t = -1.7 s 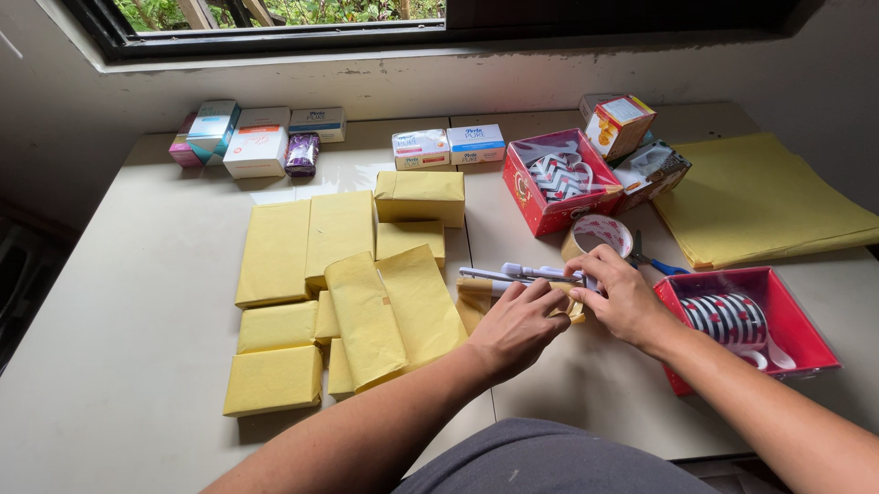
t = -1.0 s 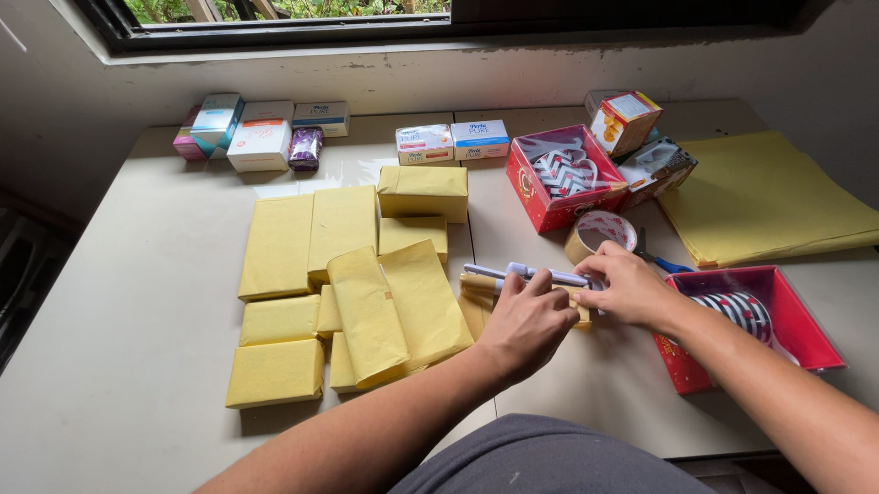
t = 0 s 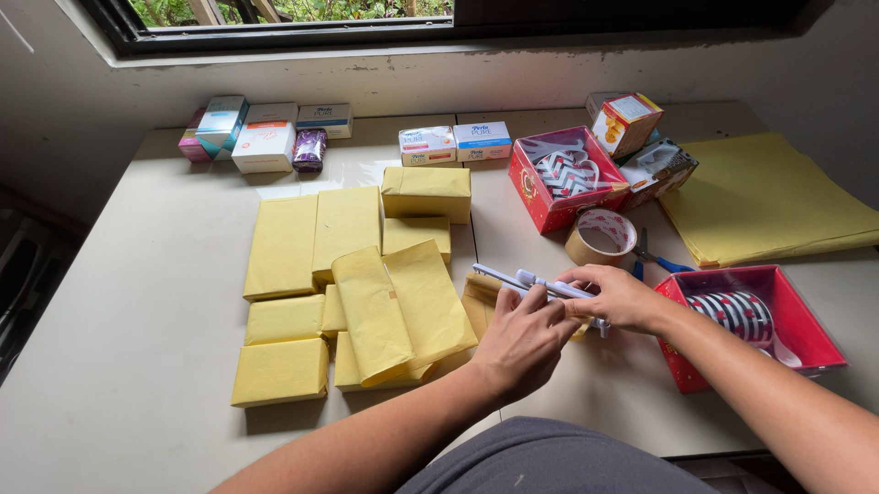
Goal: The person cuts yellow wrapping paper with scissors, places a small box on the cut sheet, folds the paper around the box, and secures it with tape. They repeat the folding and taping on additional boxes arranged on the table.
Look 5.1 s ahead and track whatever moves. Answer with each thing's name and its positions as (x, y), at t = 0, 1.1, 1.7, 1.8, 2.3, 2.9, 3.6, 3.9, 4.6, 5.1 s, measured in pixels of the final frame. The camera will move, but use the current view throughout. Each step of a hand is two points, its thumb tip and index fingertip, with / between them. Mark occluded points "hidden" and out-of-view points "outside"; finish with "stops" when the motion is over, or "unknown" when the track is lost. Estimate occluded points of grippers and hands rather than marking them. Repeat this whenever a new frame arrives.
blue-handled scissors: (650, 257) (650, 257) (650, 257) (638, 258) (635, 259) (642, 266) (668, 261) (632, 392) (631, 385) (618, 380)
piece of brown tape: (578, 331) (573, 338) (569, 346) stops
left hand: (559, 339)/(574, 325) (556, 368)/(561, 361) (552, 388)/(564, 372) (542, 395)/(556, 375) (543, 354)/(545, 355) (543, 361)/(545, 358) (547, 350)/(553, 349) (554, 353)/(547, 352) (552, 361)/(554, 350) (551, 363)/(552, 347)
right hand: (566, 306)/(554, 288) (594, 269)/(596, 273) (655, 274)/(676, 258) (651, 266)/(673, 256) (637, 268)/(672, 266) (644, 280)/(662, 262) (708, 279)/(690, 276) (681, 394)/(641, 403) (661, 385)/(628, 394) (655, 367)/(647, 399)

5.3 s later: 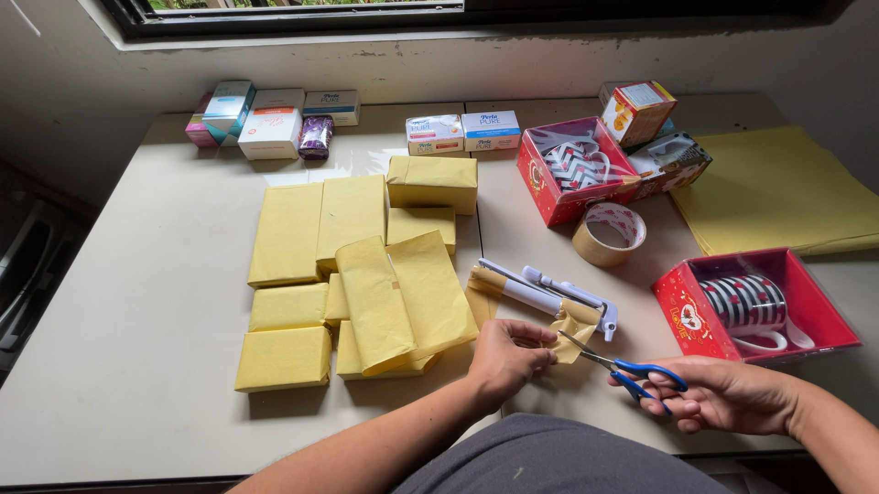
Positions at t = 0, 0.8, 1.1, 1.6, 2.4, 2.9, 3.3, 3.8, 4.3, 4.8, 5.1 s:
blue-handled scissors: (618, 365) (615, 369) (618, 367) (615, 365) (604, 361) (599, 364) (604, 365) (591, 363) (602, 373) (599, 411) (597, 410)
white rod-shaped tape holder: (547, 292) (547, 292) (547, 292) (547, 292) (547, 292) (547, 292) (547, 292) (547, 292) (563, 319) (547, 333) (564, 337)
piece of brown tape: (569, 343) (564, 343) (563, 342) (563, 345) (560, 349) (559, 350) (560, 352) (561, 354) (535, 286) (506, 272) (543, 254)
left hand: (553, 355)/(554, 340) (552, 355)/(549, 332) (552, 354)/(546, 328) (552, 356)/(548, 326) (546, 344)/(545, 327) (545, 345)/(544, 326) (543, 345)/(543, 325) (544, 346)/(542, 326) (512, 282)/(515, 263) (510, 285)/(518, 255) (529, 338)/(555, 304)
right hand: (659, 358)/(647, 389) (647, 377)/(623, 380) (646, 374)/(624, 377) (653, 360)/(616, 390) (639, 366)/(608, 388) (636, 374)/(601, 390) (642, 373)/(603, 392) (620, 376)/(595, 381) (629, 378)/(583, 397) (627, 448)/(609, 431) (624, 466)/(602, 413)

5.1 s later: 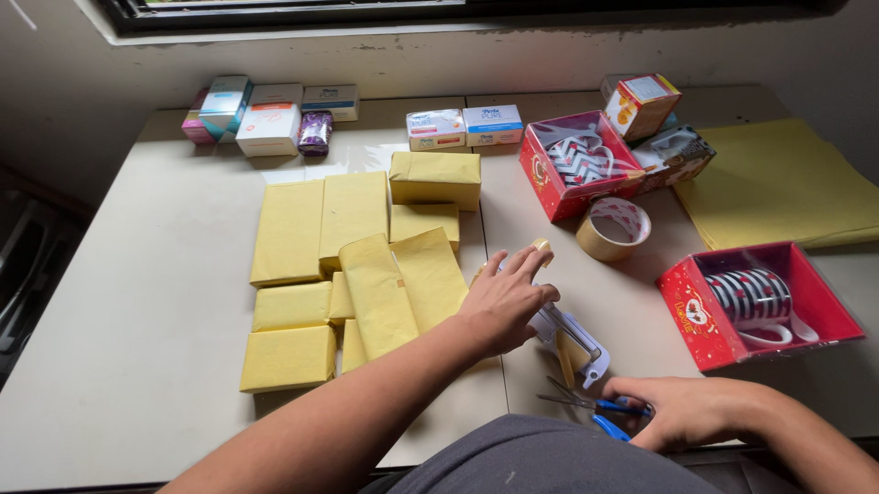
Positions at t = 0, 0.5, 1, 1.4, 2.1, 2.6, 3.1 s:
blue-handled scissors: (596, 405) (599, 352) (590, 333) (554, 243) (563, 240) (569, 232) (576, 248)
white rod-shaped tape holder: (563, 333) (549, 262) stops
piece of brown tape: (541, 250) (543, 211) (476, 219) (523, 285) (544, 271) (532, 257) (502, 251)
left hand: (528, 334)/(553, 300) (568, 269)/(571, 229) (472, 216)/(464, 193) (523, 259)/(522, 213) (545, 255)/(538, 248) (515, 248)/(535, 240) (505, 251)/(516, 224)
right hand: (623, 460)/(601, 408) (623, 400)/(626, 362) (607, 344)/(589, 340) (544, 265)/(550, 243) (560, 266)/(564, 243) (557, 261)/(570, 231) (595, 269)/(570, 260)

